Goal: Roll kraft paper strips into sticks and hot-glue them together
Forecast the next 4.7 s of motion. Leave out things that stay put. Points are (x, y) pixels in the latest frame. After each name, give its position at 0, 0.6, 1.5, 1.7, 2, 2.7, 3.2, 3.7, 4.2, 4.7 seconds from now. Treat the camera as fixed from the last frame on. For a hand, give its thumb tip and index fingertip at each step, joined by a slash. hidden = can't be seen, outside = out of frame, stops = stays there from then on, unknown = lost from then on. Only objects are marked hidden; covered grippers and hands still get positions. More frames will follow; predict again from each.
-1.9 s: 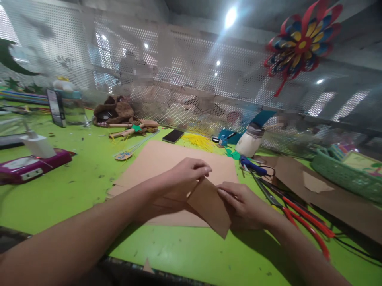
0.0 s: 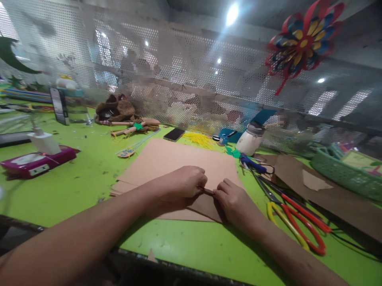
small folded kraft paper piece: (207, 205) (207, 202) (207, 201) (208, 201) (206, 201) (207, 201) (208, 199) (202, 196) (203, 197) (205, 193)
left hand: (204, 189)/(200, 194) (200, 191)/(199, 192) (199, 189)/(197, 190) (195, 193)/(196, 191) (201, 190)/(197, 190) (198, 194)/(197, 192) (197, 194)/(199, 191) (204, 181)/(200, 187) (212, 183)/(203, 191) (210, 183)/(206, 188)
right hand: (217, 195)/(217, 203) (220, 195)/(221, 201) (216, 189)/(212, 193) (217, 189)/(213, 195) (210, 189)/(209, 192) (216, 191)/(211, 194) (222, 196)/(217, 197) (218, 193)/(217, 198) (220, 191)/(211, 184) (220, 186)/(215, 177)

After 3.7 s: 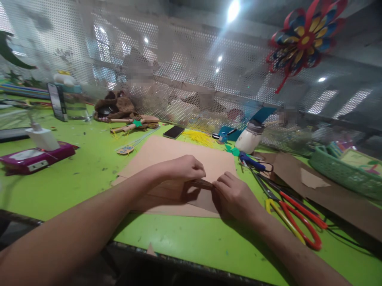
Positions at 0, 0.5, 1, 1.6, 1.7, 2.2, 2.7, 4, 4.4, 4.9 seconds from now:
small folded kraft paper piece: (201, 192) (201, 193) (203, 189) (214, 183) (214, 183) (215, 185) (214, 188) (211, 194) (213, 192) (226, 200)
left hand: (203, 178)/(199, 183) (210, 180)/(202, 187) (209, 180)/(205, 185) (210, 178)/(215, 180) (211, 177)/(216, 179) (212, 177)/(215, 178) (210, 179)/(214, 184) (210, 182)/(210, 185) (210, 180)/(208, 184) (217, 181)/(213, 186)
right hand: (217, 189)/(216, 195) (219, 188)/(210, 180) (219, 183)/(214, 174) (223, 172)/(221, 182) (223, 172)/(220, 179) (223, 173)/(222, 178) (222, 176)/(221, 182) (216, 179)/(215, 185) (219, 178)/(219, 185) (230, 187)/(222, 173)

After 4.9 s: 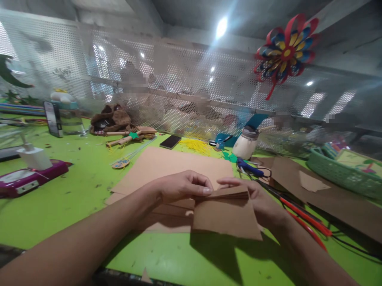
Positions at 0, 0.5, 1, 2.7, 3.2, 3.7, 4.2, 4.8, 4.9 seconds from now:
small folded kraft paper piece: (225, 213) (222, 206) (206, 208) (207, 207) (205, 206) (206, 203) (206, 204) (200, 200) (200, 200)
right hand: (228, 199)/(220, 184) (225, 194)/(218, 191) (211, 196)/(211, 201) (220, 199)/(215, 203) (210, 197)/(208, 201) (219, 199)/(213, 202) (220, 202)/(213, 203) (217, 199)/(212, 197) (217, 196)/(212, 192)

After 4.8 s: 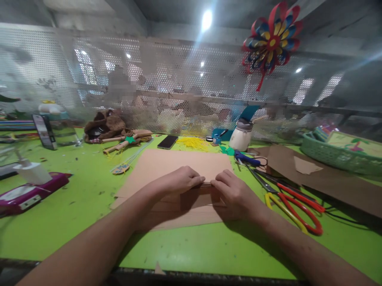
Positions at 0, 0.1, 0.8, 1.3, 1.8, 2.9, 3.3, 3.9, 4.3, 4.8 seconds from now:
small folded kraft paper piece: (202, 195) (202, 195) (205, 194) (214, 182) (216, 184) (214, 184) (216, 187) (215, 191) (215, 188) (218, 182)
left hand: (207, 180)/(194, 189) (210, 181)/(195, 190) (213, 182)/(204, 191) (211, 191)/(210, 187) (215, 189)/(215, 186) (208, 181)/(206, 188) (213, 187)/(213, 189) (212, 186)/(208, 191) (212, 183)/(208, 188) (210, 180)/(209, 186)
right hand: (218, 191)/(213, 191) (218, 189)/(213, 186) (222, 184)/(214, 180) (222, 176)/(217, 179) (223, 178)/(221, 180) (224, 172)/(226, 179) (220, 177)/(220, 181) (220, 179)/(221, 185) (222, 176)/(224, 182) (235, 174)/(226, 166)

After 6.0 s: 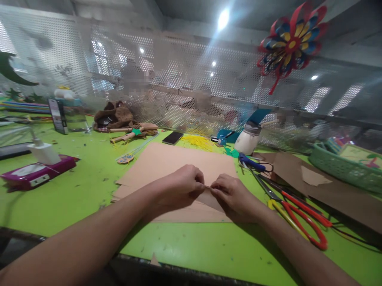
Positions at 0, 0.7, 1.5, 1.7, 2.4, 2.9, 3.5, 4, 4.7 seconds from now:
small folded kraft paper piece: (209, 198) (209, 199) (211, 198) (211, 197) (212, 197) (208, 198) (205, 195) (215, 182) (216, 181)
left hand: (200, 188)/(202, 191) (208, 190)/(205, 196) (203, 192)/(201, 197) (202, 192)/(201, 196) (203, 193)/(201, 197) (206, 186)/(202, 192) (220, 183)/(209, 192) (219, 183)/(213, 190) (216, 183)/(217, 183)
right hand: (213, 189)/(210, 192) (210, 191)/(210, 196) (219, 194)/(218, 199) (221, 194)/(218, 199) (225, 199)/(222, 202) (222, 194)/(218, 196) (224, 185)/(215, 182) (226, 175)/(221, 178) (222, 182)/(219, 177)

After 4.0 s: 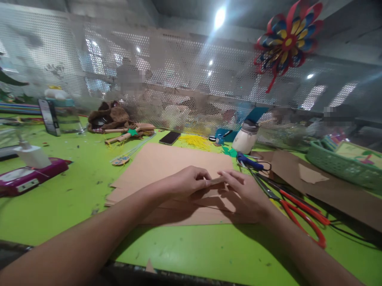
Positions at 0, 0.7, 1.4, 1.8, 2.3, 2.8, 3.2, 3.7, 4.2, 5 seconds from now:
small folded kraft paper piece: (213, 184) (214, 182) (215, 184) (214, 184) (214, 184) (216, 181) (215, 182) (214, 182) (211, 187) (221, 182)
left hand: (216, 184)/(211, 191) (214, 185)/(215, 184) (213, 186)/(216, 185) (211, 187)/(208, 190) (208, 187)/(206, 194) (210, 182)/(206, 190) (211, 183)/(206, 194) (205, 184)/(199, 190) (205, 186)/(205, 189) (208, 181)/(201, 187)
right hand: (223, 176)/(219, 179) (220, 183)/(216, 178) (221, 182)/(217, 183) (220, 181)/(220, 188) (223, 180)/(223, 184) (225, 177)/(225, 182) (223, 181)/(224, 183) (225, 180)/(226, 184) (220, 187)/(219, 193) (245, 164)/(227, 170)

